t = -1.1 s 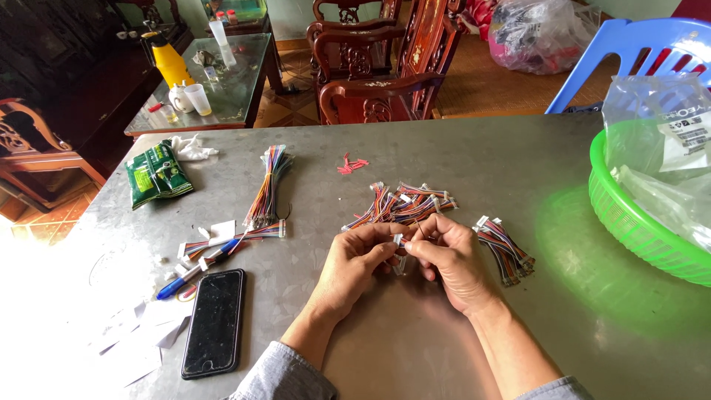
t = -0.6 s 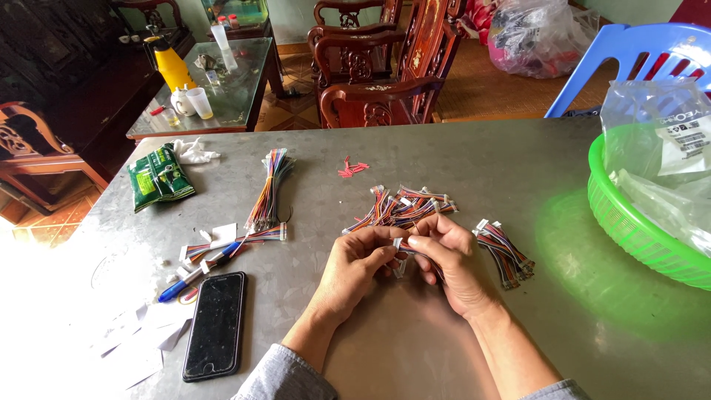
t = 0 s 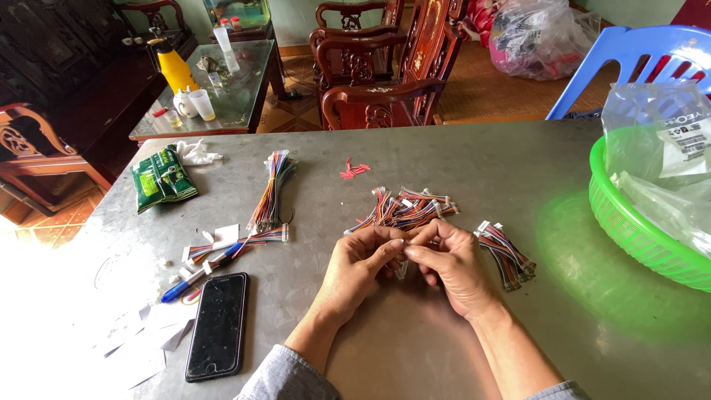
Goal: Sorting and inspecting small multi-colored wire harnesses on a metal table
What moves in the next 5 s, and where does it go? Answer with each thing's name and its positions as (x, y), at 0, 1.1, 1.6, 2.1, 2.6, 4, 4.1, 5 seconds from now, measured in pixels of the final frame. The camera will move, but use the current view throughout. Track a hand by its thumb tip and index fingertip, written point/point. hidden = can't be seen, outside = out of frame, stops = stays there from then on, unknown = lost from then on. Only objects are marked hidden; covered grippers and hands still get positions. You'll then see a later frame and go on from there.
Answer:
multi-colored wire harness with white connector: (413, 251) (414, 251) (496, 249) (502, 255) stops
multi-colored wire harness with loose ends: hidden hidden hidden (409, 209) (408, 218) (441, 202) (437, 201) (424, 220)
multi-colored wire harness with loose ends: hidden hidden hidden hidden hidden (362, 208) (362, 223) (353, 227)
left hand: (402, 244)/(406, 238) (398, 248)/(404, 237) (376, 246)/(391, 229) (370, 254)/(375, 222) (370, 247)/(369, 219) (362, 230)/(362, 227) (368, 234)/(363, 226) (399, 251)/(400, 263)
right hand: (406, 252)/(412, 251) (405, 249)/(413, 249) (490, 233)/(499, 239) (423, 243)/(418, 205) (433, 223)/(429, 220) (433, 220)/(433, 225) (426, 217)/(424, 229) (406, 233)/(407, 234)

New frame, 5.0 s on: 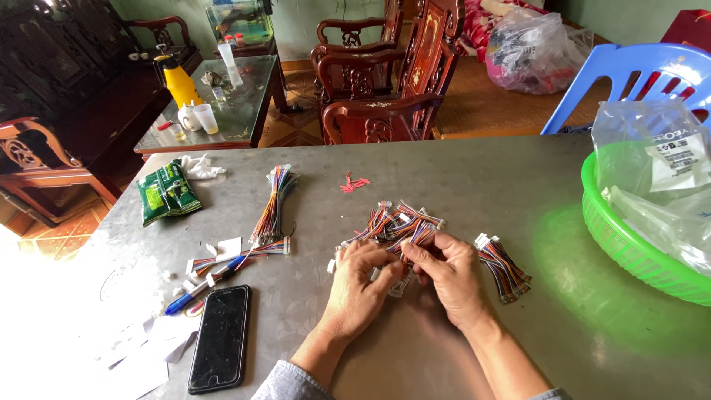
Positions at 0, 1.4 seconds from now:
left hand: (397, 264)/(399, 276) (395, 254)/(394, 246)

